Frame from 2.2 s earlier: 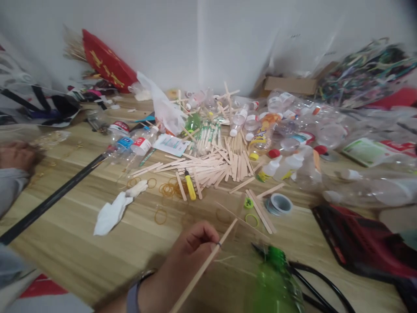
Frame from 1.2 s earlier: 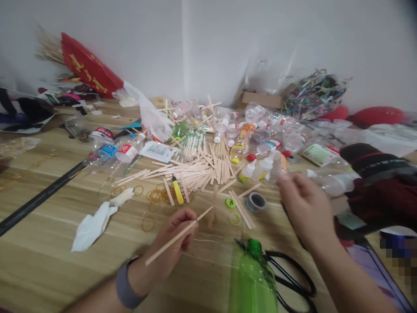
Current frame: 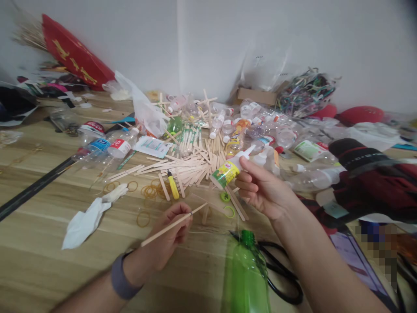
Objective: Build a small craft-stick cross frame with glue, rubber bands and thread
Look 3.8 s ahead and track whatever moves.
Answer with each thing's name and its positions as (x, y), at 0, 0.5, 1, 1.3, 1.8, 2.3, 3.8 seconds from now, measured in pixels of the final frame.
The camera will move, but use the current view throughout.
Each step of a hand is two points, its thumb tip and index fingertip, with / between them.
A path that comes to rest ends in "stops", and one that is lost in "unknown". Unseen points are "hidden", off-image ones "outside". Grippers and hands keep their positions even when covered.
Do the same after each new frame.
white glue bottle with yellow-green label: (229, 171) (248, 177) (272, 205) (270, 206) (262, 214) (241, 196) (220, 207)
wooden craft-stick cross frame: (184, 218) (183, 221) (187, 223) (187, 223) (188, 226) (187, 233) (180, 231)
left hand: (195, 217)/(186, 219) (196, 217)/(188, 221) (198, 216)/(191, 221) (197, 217)/(191, 220) (195, 219)/(192, 224) (197, 222)/(193, 226) (197, 227)/(191, 227)
right hand: (240, 157)/(244, 169) (260, 165)/(249, 162) (269, 200)/(264, 197) (259, 211)/(261, 204) (255, 218)/(261, 204) (242, 198)/(238, 184) (209, 214)/(215, 201)

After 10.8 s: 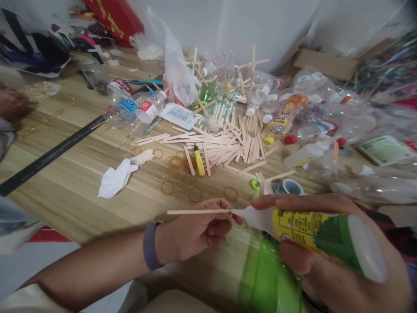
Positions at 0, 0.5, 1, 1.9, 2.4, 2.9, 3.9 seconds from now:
white glue bottle with yellow-green label: hidden hidden hidden hidden (321, 236) (317, 227) (310, 212)

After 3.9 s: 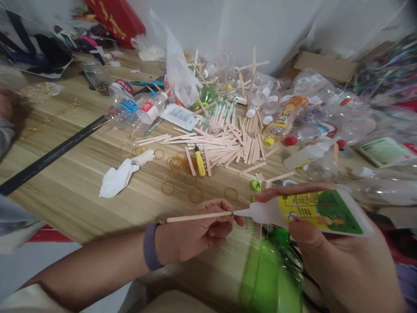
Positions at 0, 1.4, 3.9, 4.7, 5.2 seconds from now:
white glue bottle with yellow-green label: (311, 212) (318, 216) (321, 217) (328, 224) (328, 224)
wooden craft-stick cross frame: (212, 216) (224, 224) (238, 236) stops
left hand: (239, 218)/(230, 218) (238, 212)/(231, 218) (233, 229)/(239, 237) (230, 226)/(237, 233) (230, 226)/(236, 231)
right hand: (284, 222)/(273, 200) (293, 226)/(278, 202) (304, 235)/(279, 215) (309, 248)/(288, 218) (307, 244)/(284, 215)

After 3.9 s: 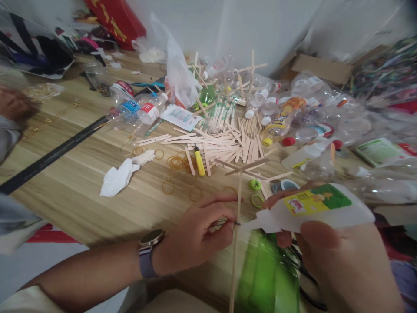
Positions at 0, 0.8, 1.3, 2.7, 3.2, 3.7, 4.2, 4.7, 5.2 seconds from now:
white glue bottle with yellow-green label: (313, 210) hidden hidden hidden (311, 272) hidden hidden hidden hidden
wooden craft-stick cross frame: (237, 230) (235, 229) (234, 229) (230, 224) stops
left hand: (232, 224)/(237, 232) (229, 221)/(235, 228) (229, 221)/(234, 227) (225, 214)/(228, 220) stops
right hand: (296, 225)/(275, 211) (299, 236)/(283, 213) (298, 233)/(279, 210) (265, 247)/(286, 231) (257, 250)/(271, 228) unknown

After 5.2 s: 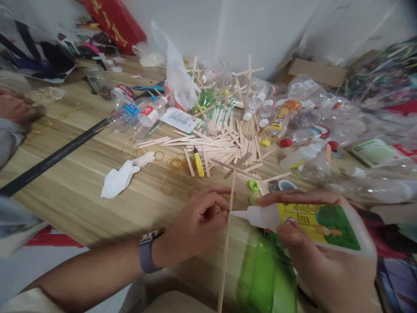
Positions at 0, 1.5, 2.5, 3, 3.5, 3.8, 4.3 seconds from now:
left hand: (226, 214)/(227, 220) (224, 210)/(227, 218) (236, 215)/(234, 222) (234, 214)/(233, 220) (231, 210)/(231, 218) (233, 208)/(233, 215) (233, 206)/(233, 214)

